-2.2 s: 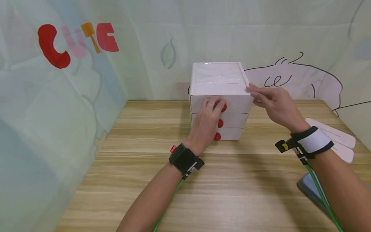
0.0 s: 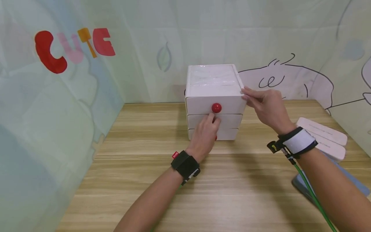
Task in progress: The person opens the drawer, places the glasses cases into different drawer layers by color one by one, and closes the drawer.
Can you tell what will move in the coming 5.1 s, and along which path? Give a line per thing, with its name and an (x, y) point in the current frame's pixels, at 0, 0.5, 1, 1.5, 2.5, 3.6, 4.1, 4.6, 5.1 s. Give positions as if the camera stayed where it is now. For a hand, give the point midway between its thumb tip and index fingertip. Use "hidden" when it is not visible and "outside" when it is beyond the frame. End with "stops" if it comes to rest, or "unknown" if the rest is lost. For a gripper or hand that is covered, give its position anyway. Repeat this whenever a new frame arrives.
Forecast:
white drawer with red knob: (221, 122) (221, 122) (222, 123) (221, 124) (219, 128) (218, 130) (217, 132) (217, 133) (217, 135)
left hand: (208, 124) (209, 124) (210, 124) (210, 125) (210, 133) (211, 140) (211, 142) (210, 145) (210, 149)

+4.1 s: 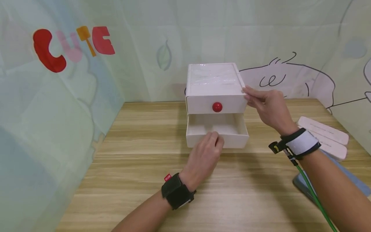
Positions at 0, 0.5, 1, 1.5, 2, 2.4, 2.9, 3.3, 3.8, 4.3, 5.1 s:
white drawer with red knob: (218, 131) (218, 133) (218, 135) (218, 137) (218, 139) stops
left hand: (211, 142) (211, 144) (211, 148) (210, 153) (211, 157) (212, 159) stops
right hand: (236, 94) (236, 94) (237, 94) (237, 95) (237, 95) (237, 95) (238, 94) (247, 103) (273, 121) (293, 140) (306, 177)

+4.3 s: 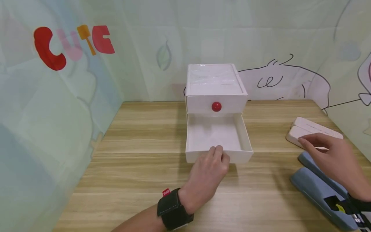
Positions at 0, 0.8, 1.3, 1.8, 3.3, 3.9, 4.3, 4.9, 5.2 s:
blue glasses case: (322, 197) (322, 197) (320, 193) (320, 193) (292, 157) (279, 143) (261, 134) (241, 126) (230, 124)
right hand: (290, 139) (302, 175) (307, 191) (307, 187) (284, 158) (274, 144) (260, 137) (237, 131) (228, 129)

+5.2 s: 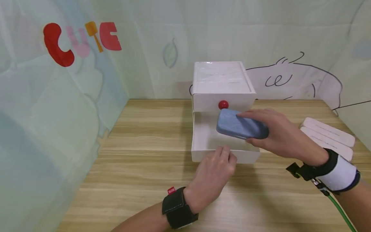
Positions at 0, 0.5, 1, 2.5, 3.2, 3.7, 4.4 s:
blue glasses case: (242, 126) (232, 124) (223, 124) (219, 127) (219, 123) stops
right hand: (235, 129) (225, 127) (218, 126) (211, 130) (212, 127) (212, 125) (235, 123)

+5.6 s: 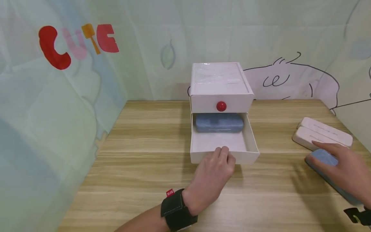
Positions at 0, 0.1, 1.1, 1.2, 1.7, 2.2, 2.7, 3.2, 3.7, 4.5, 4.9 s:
blue glasses case: (330, 171) (330, 171) (334, 174) (334, 174) (331, 172) (328, 162) (318, 156) (302, 144) (289, 135) (255, 128) (243, 126)
right hand: (300, 149) (306, 152) (319, 164) (318, 165) (318, 163) (319, 159) (308, 153) (290, 144) (279, 138) (246, 131) (235, 130)

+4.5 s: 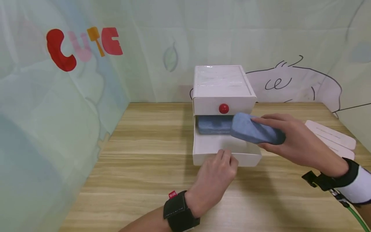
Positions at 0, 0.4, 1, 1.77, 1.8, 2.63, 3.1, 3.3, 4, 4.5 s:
blue glasses case: (258, 130) (246, 128) (225, 131) (224, 141) stops
right hand: (248, 134) (238, 132) (219, 135) (214, 143) (214, 144) (215, 135) (239, 94) stops

